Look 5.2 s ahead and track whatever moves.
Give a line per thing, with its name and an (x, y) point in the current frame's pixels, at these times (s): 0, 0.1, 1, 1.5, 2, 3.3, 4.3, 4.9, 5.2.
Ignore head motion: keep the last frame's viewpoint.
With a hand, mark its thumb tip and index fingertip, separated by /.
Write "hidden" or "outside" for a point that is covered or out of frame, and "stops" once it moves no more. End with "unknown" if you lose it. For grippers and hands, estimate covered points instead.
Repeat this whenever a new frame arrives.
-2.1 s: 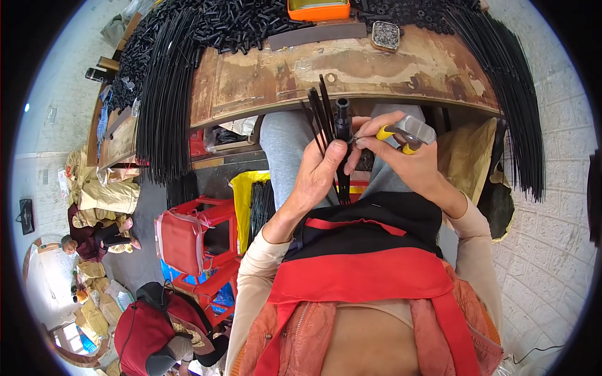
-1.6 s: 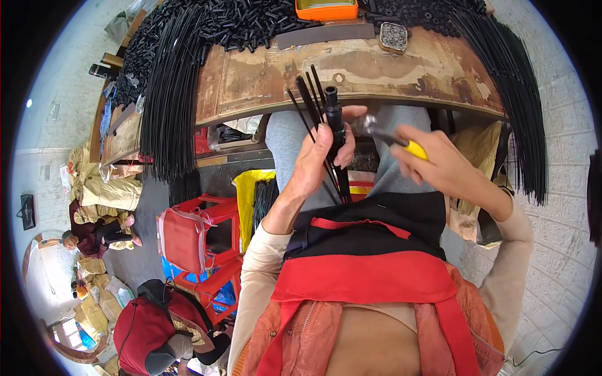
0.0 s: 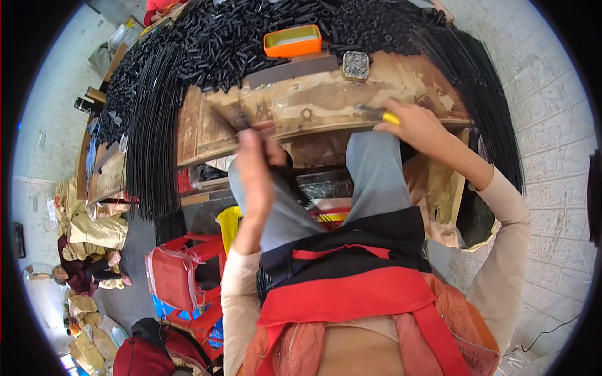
yellow-handled end-cutting pliers: (382, 116) (410, 92) (436, 92) stops
black umbrella rib assembly with runner: (266, 156) (211, 171) (367, 178) (348, 189) (343, 188) (337, 154) (349, 180) (358, 179) (376, 180)
small black plastic notch cap: hidden hidden hidden hidden hidden (383, 69) (364, 143) (377, 142) (388, 153)
left hand: (256, 129)/(281, 128) (150, 156)/(183, 130) (352, 172)/(360, 176) (348, 178)/(347, 166) (345, 183)/(335, 175) (338, 153)/(336, 145) (359, 166)/(362, 151) (363, 158)/(361, 146) (376, 169)/(378, 159)
right hand: (380, 131)/(384, 113) (395, 122)/(401, 108) (375, 189)/(375, 167) (353, 181)/(355, 164) (350, 187)/(363, 171) (386, 77)/(386, 66) (372, 141)/(368, 138) (381, 158)/(391, 143) (398, 172)/(402, 151)

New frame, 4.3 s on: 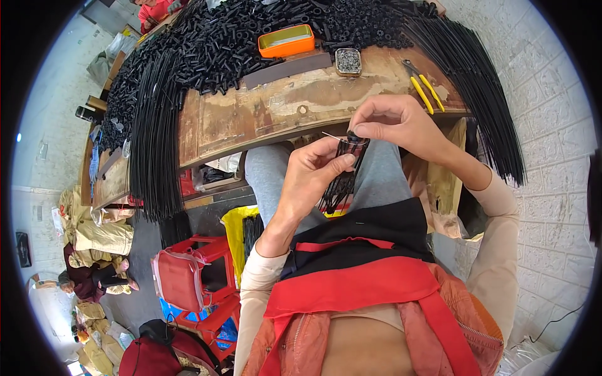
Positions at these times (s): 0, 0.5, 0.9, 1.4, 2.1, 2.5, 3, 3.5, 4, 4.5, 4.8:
yellow-handled end-cutting pliers: (420, 83) (420, 83) (420, 83) (420, 83) (420, 83) (420, 83) (420, 83) (420, 83) (423, 80) (348, 162) (342, 168)
black umbrella rib assembly with runner: (342, 174) (349, 171) (367, 171) (356, 167) (319, 161) (305, 159) (292, 163) (288, 160) (305, 163) (298, 179) (301, 184)
small black plastic notch cap: (354, 136) (365, 134) (378, 144) (352, 133) (303, 113) (289, 114) (267, 123) (261, 134) (289, 141) (281, 161) (288, 166)
left hand: (351, 159)/(354, 145) (353, 150)/(351, 139) (367, 161)/(369, 151) (358, 148)/(346, 142) (314, 133)/(299, 110) (288, 123)/(292, 109) (282, 130)/(275, 109) (277, 136)/(274, 119) (310, 144)/(305, 134) (307, 162)/(307, 142) (313, 169)/(314, 142)
right hand: (360, 133)/(358, 131) (371, 150)/(378, 134) (388, 161)/(390, 140) (358, 146)/(362, 120) (317, 168)/(319, 166) (305, 166)/(304, 163) (299, 172)/(299, 172) (365, 137)/(363, 135) (421, 90)/(421, 86) (366, 167)/(347, 137) (369, 166)/(340, 131)

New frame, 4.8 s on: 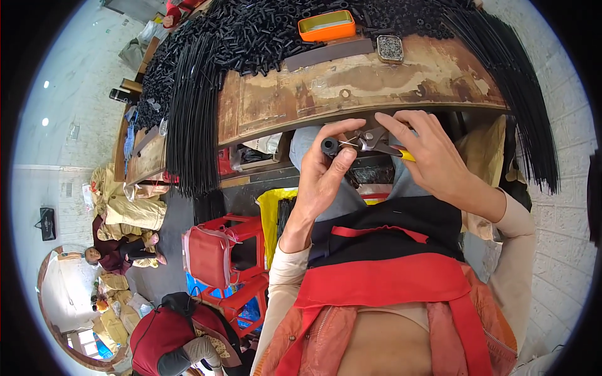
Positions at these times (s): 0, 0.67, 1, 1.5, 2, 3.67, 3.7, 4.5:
yellow-handled end-cutting pliers: (388, 148) (399, 137) (389, 146) (409, 176) (400, 168) (382, 133) (383, 134) (392, 53)
black umbrella rib assembly with runner: (342, 165) (342, 161) (346, 158) (351, 174) (343, 163) (340, 148) (341, 148) (328, 122)
small black plastic notch cap: (330, 147) (332, 142) (342, 146) (351, 170) (340, 156) (334, 130) (335, 130) (312, 109)
left hand: (355, 151)/(357, 125) (360, 145)/(357, 115) (364, 150)/(365, 123) (374, 188)/(380, 156) (364, 171)/(364, 131) (356, 138)/(359, 123) (356, 137)/(359, 123) (308, 109)/(328, 91)
right hand: (410, 153)/(383, 116) (414, 153)/(394, 115) (400, 146)/(381, 110) (422, 210)/(406, 188) (418, 196)/(398, 172) (401, 151)/(393, 132) (400, 153)/(396, 136) (408, 70)/(400, 58)

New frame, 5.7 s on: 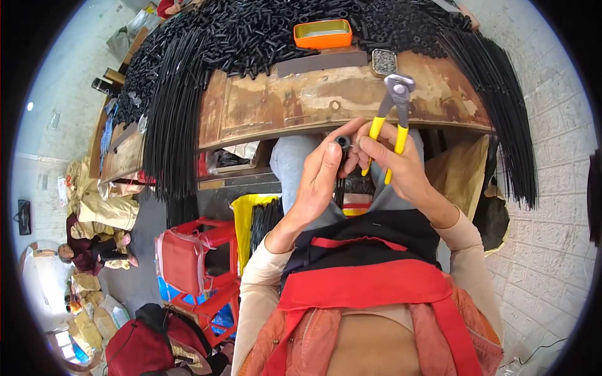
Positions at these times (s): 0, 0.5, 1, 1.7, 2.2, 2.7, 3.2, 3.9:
yellow-handled end-cutting pliers: (392, 118) (410, 146) (408, 152) (385, 171) (395, 180) (393, 196) (388, 164) (438, 104)
small black plastic notch cap: (342, 143) (344, 153) (350, 154) (342, 145) (344, 158) (341, 162) (333, 148) hidden
left hand: (333, 142)/(355, 124) (335, 151)/(362, 136) (347, 154)/(368, 139) (331, 144)/(359, 146) (342, 161)/(363, 159) (333, 164)/(363, 162) (320, 136)/(342, 132) (239, 184)/(247, 188)
right hand: (366, 142)/(361, 142) (369, 163)/(370, 154) (373, 160)/(376, 150) (391, 183)/(391, 179) (396, 189)/(395, 190) (399, 209)/(388, 201) (396, 175)/(387, 150) (478, 100)/(483, 96)

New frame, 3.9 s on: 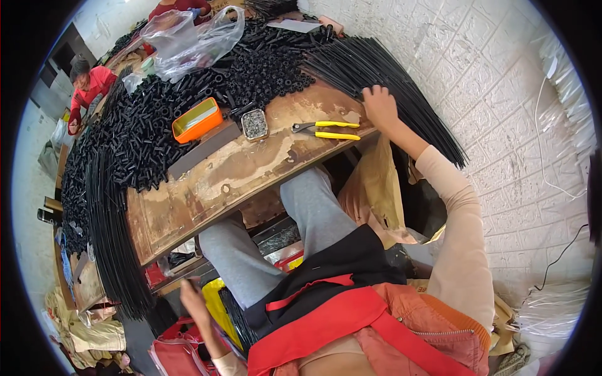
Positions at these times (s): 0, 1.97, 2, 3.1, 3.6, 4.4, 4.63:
bunch of thin black umbrella ribs: hidden (364, 49) (363, 49) (177, 167) (169, 220) (205, 215) (206, 204)
left hand: (186, 281)/(196, 281) (232, 290)/(227, 282) (232, 290)/(227, 283) (189, 199)/(214, 186) (174, 236)/(200, 212) (211, 215)/(222, 199) (218, 213)/(229, 195)
right hand: (364, 102)/(367, 96) (368, 49)/(370, 52) (366, 49)/(369, 51) (166, 124)/(169, 138) (104, 133)/(107, 161) (202, 183)/(212, 194) (230, 136)/(225, 163)

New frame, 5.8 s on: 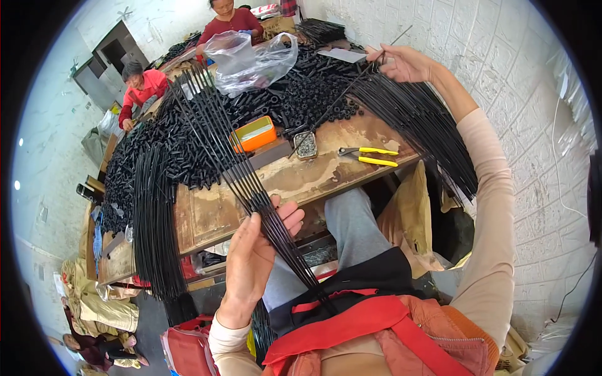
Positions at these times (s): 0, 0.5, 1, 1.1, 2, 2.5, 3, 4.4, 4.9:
bunch of thin black umbrella ribs: (252, 193) (266, 201) (255, 202) (250, 197) (267, 207) (264, 191) (262, 196) (250, 195) (245, 187)
left hand: (252, 215)/(278, 200) (260, 213)/(280, 198) (249, 202)/(273, 196) (240, 191)/(265, 185) (259, 220)/(260, 209) (258, 202)/(254, 187) (243, 192)/(239, 178) (266, 217)/(259, 198) (263, 206)/(255, 180)
right hand: (383, 48)/(369, 62) (396, 90)/(395, 79) (225, 146)/(213, 166) (221, 157)/(211, 166) (274, 223)/(265, 217) (273, 220)/(265, 215) (271, 220)/(265, 217) (255, 135)/(257, 133) (254, 123)/(255, 122)

